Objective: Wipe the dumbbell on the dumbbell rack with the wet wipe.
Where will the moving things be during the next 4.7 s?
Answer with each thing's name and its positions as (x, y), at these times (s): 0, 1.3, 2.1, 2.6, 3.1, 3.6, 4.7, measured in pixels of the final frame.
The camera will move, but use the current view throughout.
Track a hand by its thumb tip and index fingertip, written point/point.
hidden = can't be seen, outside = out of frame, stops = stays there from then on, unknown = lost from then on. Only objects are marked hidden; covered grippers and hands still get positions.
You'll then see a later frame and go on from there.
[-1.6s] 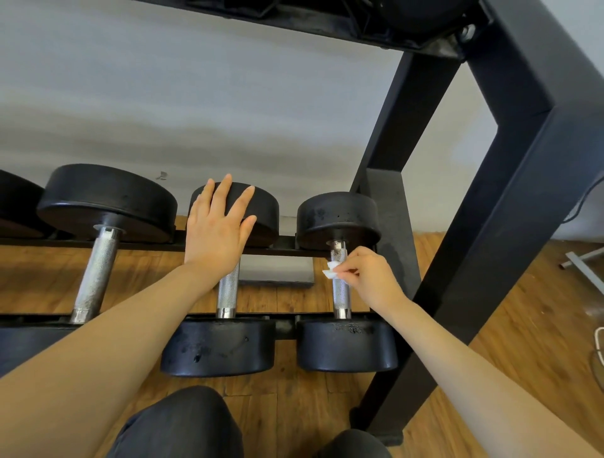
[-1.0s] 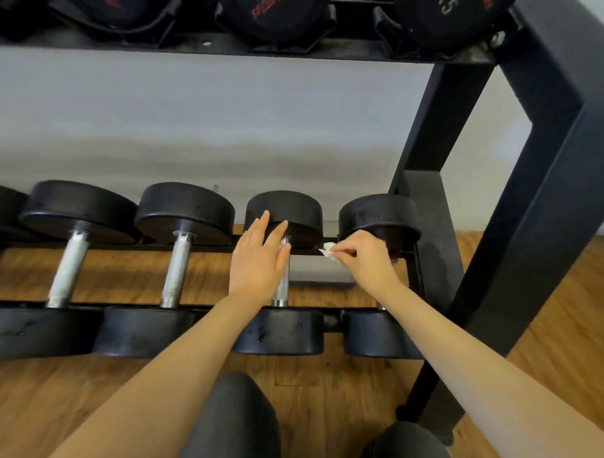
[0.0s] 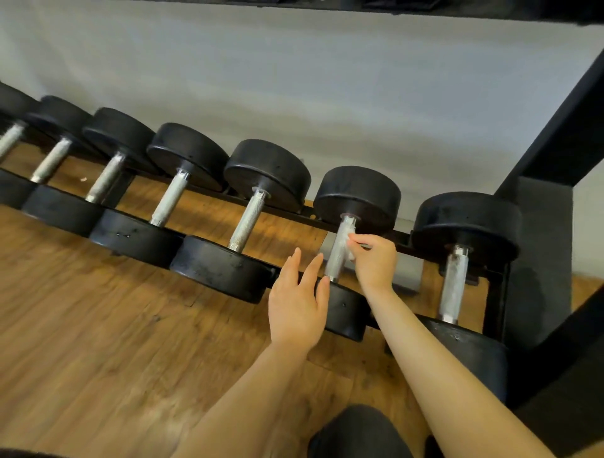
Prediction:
small white wet wipe: (350, 243) (353, 228) (354, 230) (354, 232) (342, 225) (336, 226) (342, 222)
left hand: (322, 274)/(315, 256) (327, 299)/(319, 261) (317, 310)/(328, 280) (315, 309)/(329, 277) (318, 312)/(331, 276) (314, 311)/(327, 279) (315, 313)/(329, 284)

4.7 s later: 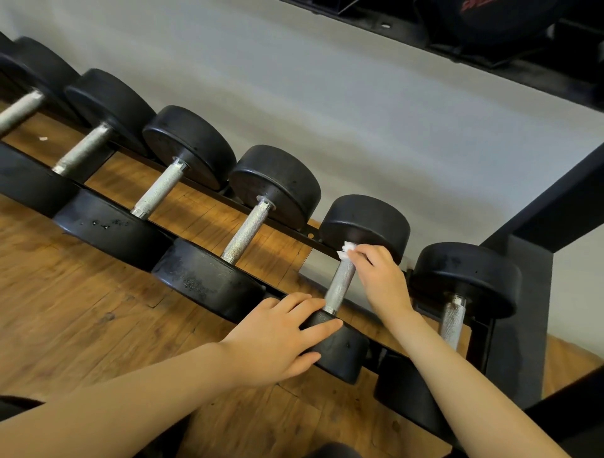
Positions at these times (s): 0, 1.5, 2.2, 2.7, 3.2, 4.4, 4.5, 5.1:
small white wet wipe: (346, 250) (337, 259) (338, 259) (332, 277) (337, 265) (347, 269) (350, 263) (350, 277)
left hand: (318, 352)/(333, 319) (324, 349)/(344, 313) (325, 350)/(347, 313) (324, 350)/(344, 312) (320, 349)/(336, 316) stops
right hand: (354, 279)/(351, 255) (346, 264)/(338, 250) (343, 259)/(336, 246) (335, 278)/(327, 266) (344, 277)/(338, 257) (349, 272)/(349, 265) (352, 266)/(352, 259) (352, 279)/(352, 269)

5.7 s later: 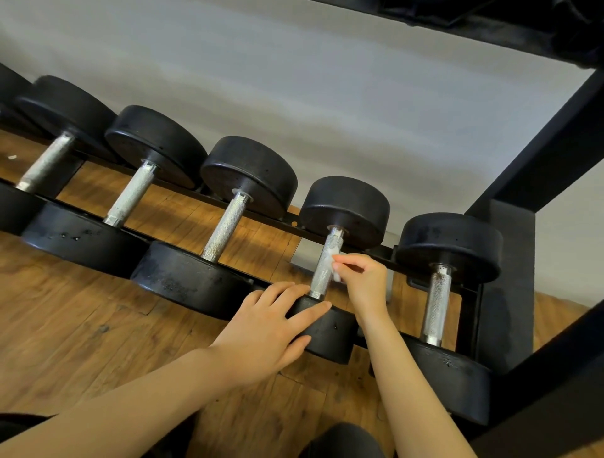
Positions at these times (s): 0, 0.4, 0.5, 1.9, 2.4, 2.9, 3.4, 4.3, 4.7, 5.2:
small white wet wipe: (334, 263) (332, 267) (332, 266) (308, 274) (309, 278) (308, 277) (309, 279) (310, 285) (310, 289) (310, 277)
left hand: (307, 334)/(320, 302) (308, 335)/(320, 302) (308, 335)/(320, 302) (309, 334)/(321, 300) (308, 333)/(322, 299) (305, 336)/(318, 303) (261, 308)/(268, 277) (220, 275)/(213, 254) stops
right hand: (335, 261)/(334, 252) (333, 266)/(330, 259) (334, 264)/(331, 256) (318, 287)/(309, 276) (315, 284)/(309, 280) (314, 280)/(308, 276) (316, 283)/(308, 276) (317, 288)/(309, 285) (316, 293)/(308, 289) (316, 281)/(310, 276)

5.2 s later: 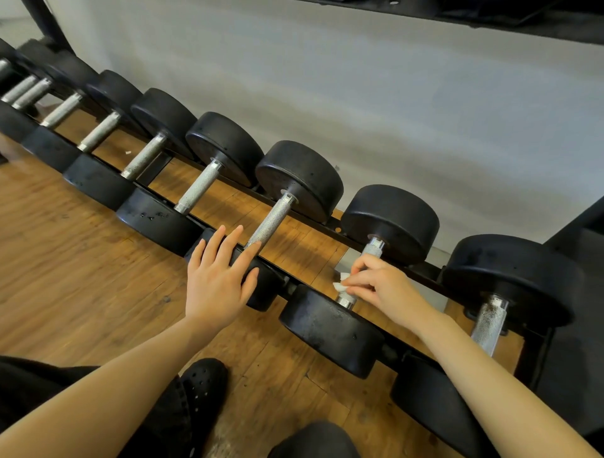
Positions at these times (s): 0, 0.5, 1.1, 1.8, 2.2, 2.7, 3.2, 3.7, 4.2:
small white wet wipe: (341, 283) (339, 293) (338, 297) (338, 296) (342, 293) (343, 296) (347, 294) (344, 299) (344, 289)
right hand: (346, 288)/(341, 282) (341, 298)/(341, 293) (347, 299)/(335, 289) (346, 297)/(337, 286) (349, 298)/(343, 290) (349, 304)/(342, 296) (351, 302)/(345, 290) (347, 307)/(341, 295) (351, 299)/(341, 287)

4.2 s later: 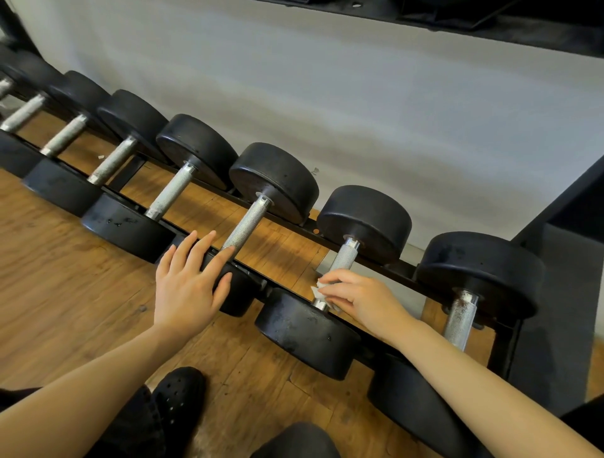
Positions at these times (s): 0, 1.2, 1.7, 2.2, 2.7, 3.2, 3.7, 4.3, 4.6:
small white wet wipe: (320, 291) (321, 275) (318, 250) (248, 205) (251, 208) (239, 221) (248, 213) stops
left hand: (227, 272)/(225, 248) (227, 272)/(226, 250) (226, 272)/(227, 250) (216, 234)/(217, 215) (217, 241)/(214, 227) (203, 239)/(202, 231) (201, 240)/(202, 229) (202, 241)/(206, 234) (207, 246)/(209, 240)
right hand: (327, 301)/(317, 289) (330, 286)/(321, 272) (328, 269)/(319, 247) (258, 226)/(250, 206) (259, 227)/(251, 203) (255, 241)/(241, 218) (259, 234)/(251, 208) (260, 226)/(253, 202) (259, 234)/(253, 205)

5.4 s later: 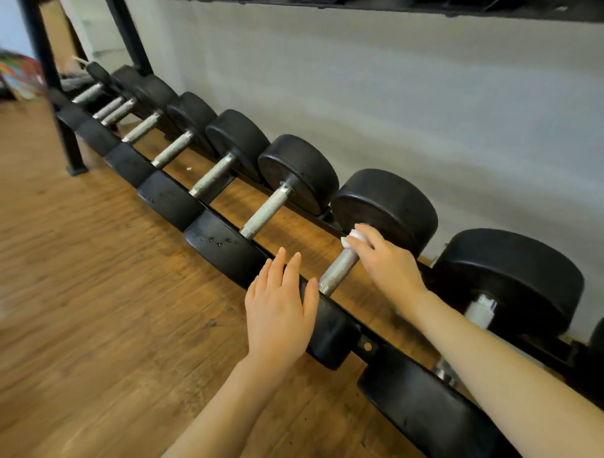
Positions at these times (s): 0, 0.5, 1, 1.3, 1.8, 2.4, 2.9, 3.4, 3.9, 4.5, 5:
small white wet wipe: (353, 239) (351, 239) (350, 247) (353, 243) (352, 240) (350, 243) (348, 245) (344, 245) (344, 242) (345, 243) (340, 249)
left hand: (313, 277)/(297, 249) (254, 228)/(240, 212) (247, 230)/(237, 217) (248, 233)/(236, 221) stops
right hand: (357, 263)/(350, 236) (349, 257)/(351, 237) (340, 260)/(351, 254) (337, 265)/(346, 248) (362, 267)/(359, 235) (364, 269)/(357, 238) (357, 270)/(351, 241) (352, 259)/(346, 239) (346, 252)/(348, 236) (346, 251)/(346, 235) (345, 258)/(341, 242)

